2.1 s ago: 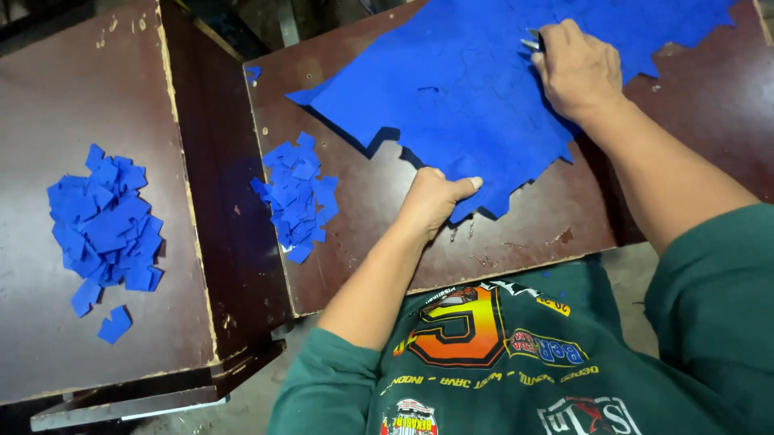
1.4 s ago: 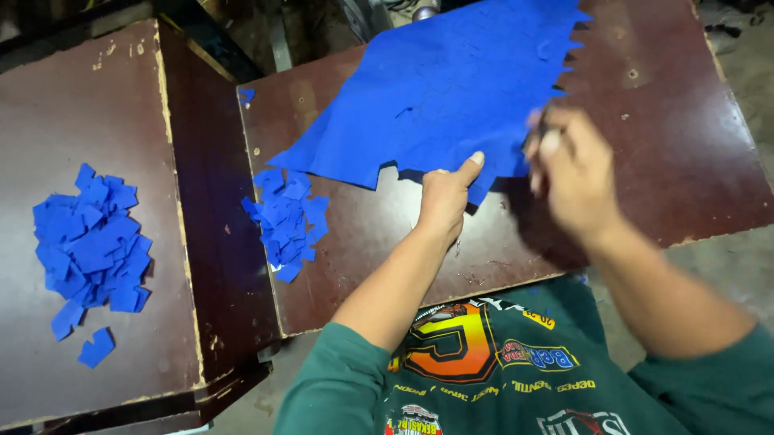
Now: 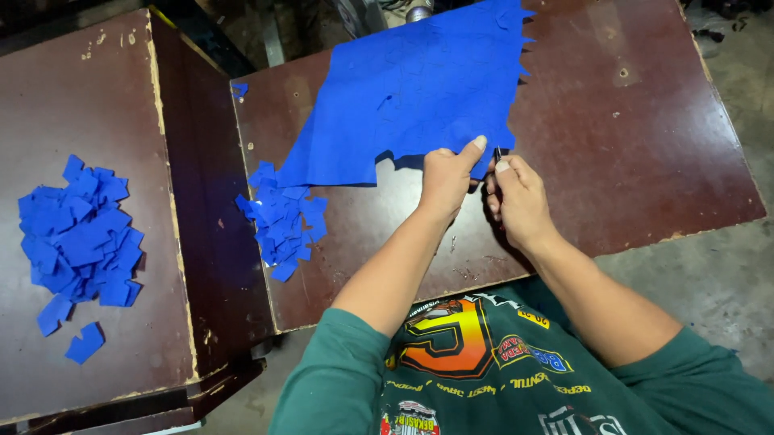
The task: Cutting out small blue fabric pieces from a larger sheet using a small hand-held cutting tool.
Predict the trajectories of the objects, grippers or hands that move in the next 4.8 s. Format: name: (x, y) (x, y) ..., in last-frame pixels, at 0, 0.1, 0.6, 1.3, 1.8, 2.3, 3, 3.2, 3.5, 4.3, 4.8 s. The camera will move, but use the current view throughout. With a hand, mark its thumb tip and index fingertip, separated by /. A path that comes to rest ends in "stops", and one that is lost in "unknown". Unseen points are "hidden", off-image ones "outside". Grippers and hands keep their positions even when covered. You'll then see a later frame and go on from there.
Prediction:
left hand: (482, 143)/(474, 167) (483, 145)/(474, 166) (484, 145)/(473, 169) (482, 145)/(471, 168) (485, 147)/(472, 171) (486, 149)/(473, 172) (486, 149)/(475, 173) (488, 150)/(476, 174) (487, 151)/(473, 174) (492, 154)/(478, 177) (492, 157)/(476, 180)

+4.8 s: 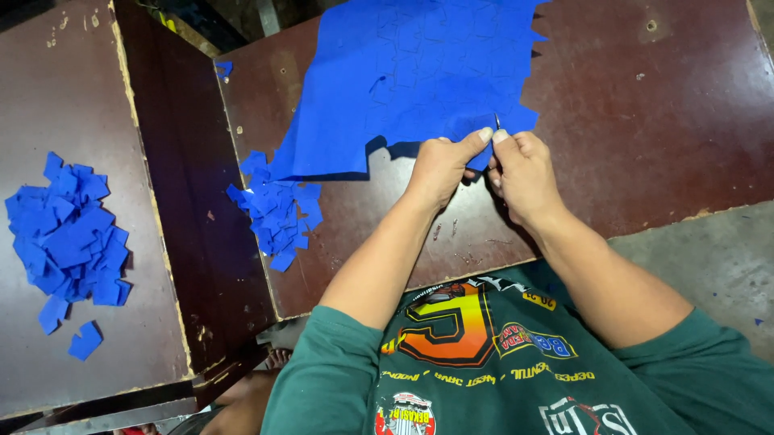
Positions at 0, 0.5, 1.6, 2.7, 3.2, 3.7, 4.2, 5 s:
large blue fabric sheet: (423, 70) (422, 71) (466, 44) (478, 52) (484, 39) (529, 46) (511, 54) (473, 57)
left hand: (495, 133)/(478, 158) (493, 132)/(477, 159) (490, 123)/(471, 144) (436, 259)/(411, 217) (315, 194)/(307, 171) (495, 201)/(471, 163) (501, 143)/(479, 162) (476, 160)/(460, 174)
right hand: (498, 130)/(492, 159) (501, 140)/(492, 166) (516, 69)/(518, 34) (538, 39)/(542, 43) (544, 31)/(558, 34) (580, 49)/(586, 52) (551, 90)/(564, 82) (542, 91)/(533, 86)

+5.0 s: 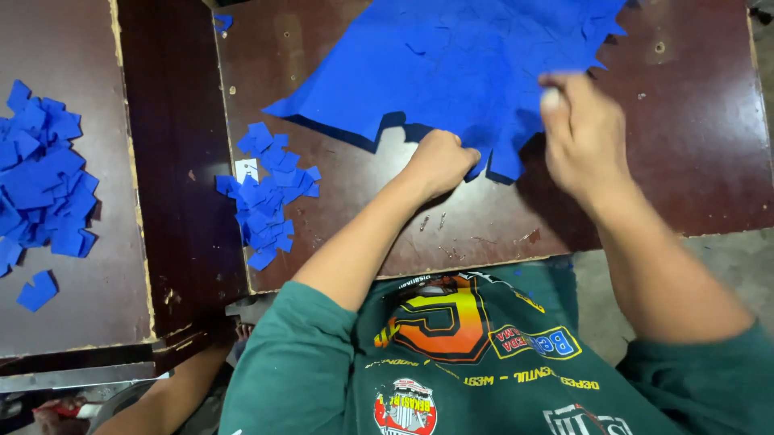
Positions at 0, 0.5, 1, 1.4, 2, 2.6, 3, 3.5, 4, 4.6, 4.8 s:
large blue fabric sheet: (484, 51) (566, 45) (584, 76) (575, 89) (564, 82) (556, 83) (553, 81) (548, 81) (542, 78) stops
small red-handled thread snips: hidden hidden hidden (470, 167) (475, 196) (462, 197) (460, 198) (454, 193) (450, 189) (442, 172) (441, 172)
left hand: (471, 157)/(454, 169) (466, 153)/(448, 149) (449, 154)/(444, 162) (441, 154)/(442, 156) (432, 154)/(433, 154) (423, 150)/(430, 149) (419, 146)/(429, 148) (423, 151)/(426, 151) (422, 156)/(422, 161) (420, 150)/(420, 158) (420, 150)/(420, 159)
right hand: (549, 95)/(539, 89) (590, 70)/(619, 48) (599, 126)/(618, 131) (481, 175)/(468, 165) (465, 176)/(451, 182) (451, 175)/(439, 186) (446, 176)/(437, 190) (443, 174)/(436, 189) (441, 171)/(433, 185) (438, 167)/(430, 179) (438, 168)/(430, 178)

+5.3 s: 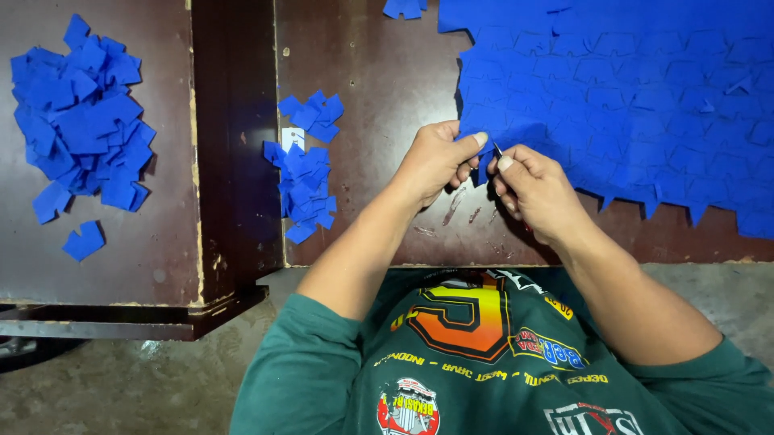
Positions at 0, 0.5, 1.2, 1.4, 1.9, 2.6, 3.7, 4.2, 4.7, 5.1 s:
large blue fabric sheet: (636, 73) (635, 72) (632, 74) (632, 73) (634, 76) (671, 142) (661, 95) (654, 96) (644, 91) (643, 92)
small red-handled thread snips: (502, 162) (499, 156) (497, 153) (497, 153) (511, 158) (596, 96) (531, 20) (514, 100) stops
left hand: (483, 140)/(481, 149) (482, 143)/(481, 152) (485, 142)/(480, 153) (484, 143)/(481, 154) (479, 156)/(476, 156) (476, 124)/(473, 119) (476, 49)/(474, 43) (471, 47)/(470, 47) (469, 45)/(467, 45) (464, 46)/(463, 50)
right hand: (502, 160)/(490, 170) (501, 156)/(488, 165) (498, 155)/(486, 165) (499, 153)/(487, 162) (525, 147)/(513, 158) (594, 108)/(598, 102) (535, 30)/(518, 22) (507, 77)/(492, 87) stops

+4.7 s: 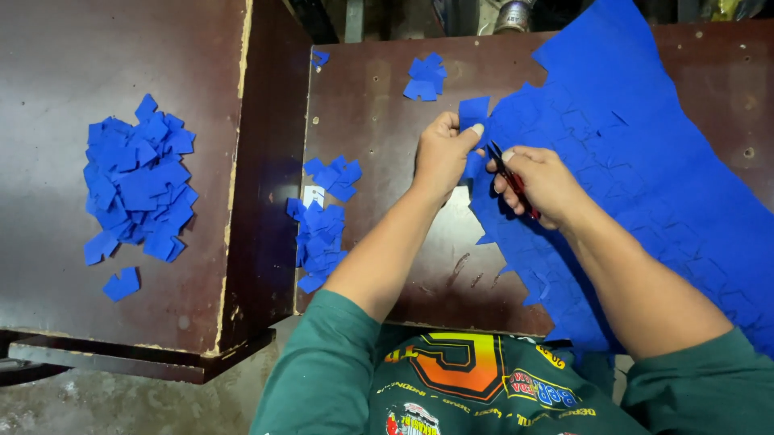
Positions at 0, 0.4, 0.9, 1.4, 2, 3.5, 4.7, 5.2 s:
small red-handled thread snips: (512, 180) (512, 177) (503, 174) (504, 177) (502, 177) (492, 159) stops
left hand: (477, 127)/(475, 126) (473, 126)/(472, 128) (476, 125)/(475, 130) (472, 126)/(474, 134) (471, 132)/(471, 141) (469, 141)/(473, 150) stops

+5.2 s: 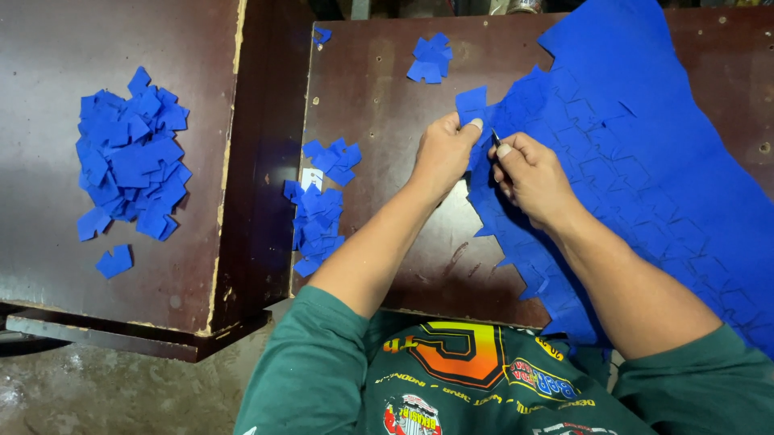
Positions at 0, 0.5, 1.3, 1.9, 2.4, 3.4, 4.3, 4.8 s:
small red-handled thread snips: (497, 144) (495, 146) (497, 163) (493, 136) (493, 136) (495, 132) (493, 134) (491, 140)
left hand: (475, 130)/(478, 142) (473, 125)/(478, 134) (471, 127)/(479, 132) (478, 130)/(485, 136) (477, 132)/(485, 140) (484, 135)/(485, 143) (481, 136)/(483, 145) (469, 124)/(469, 127)

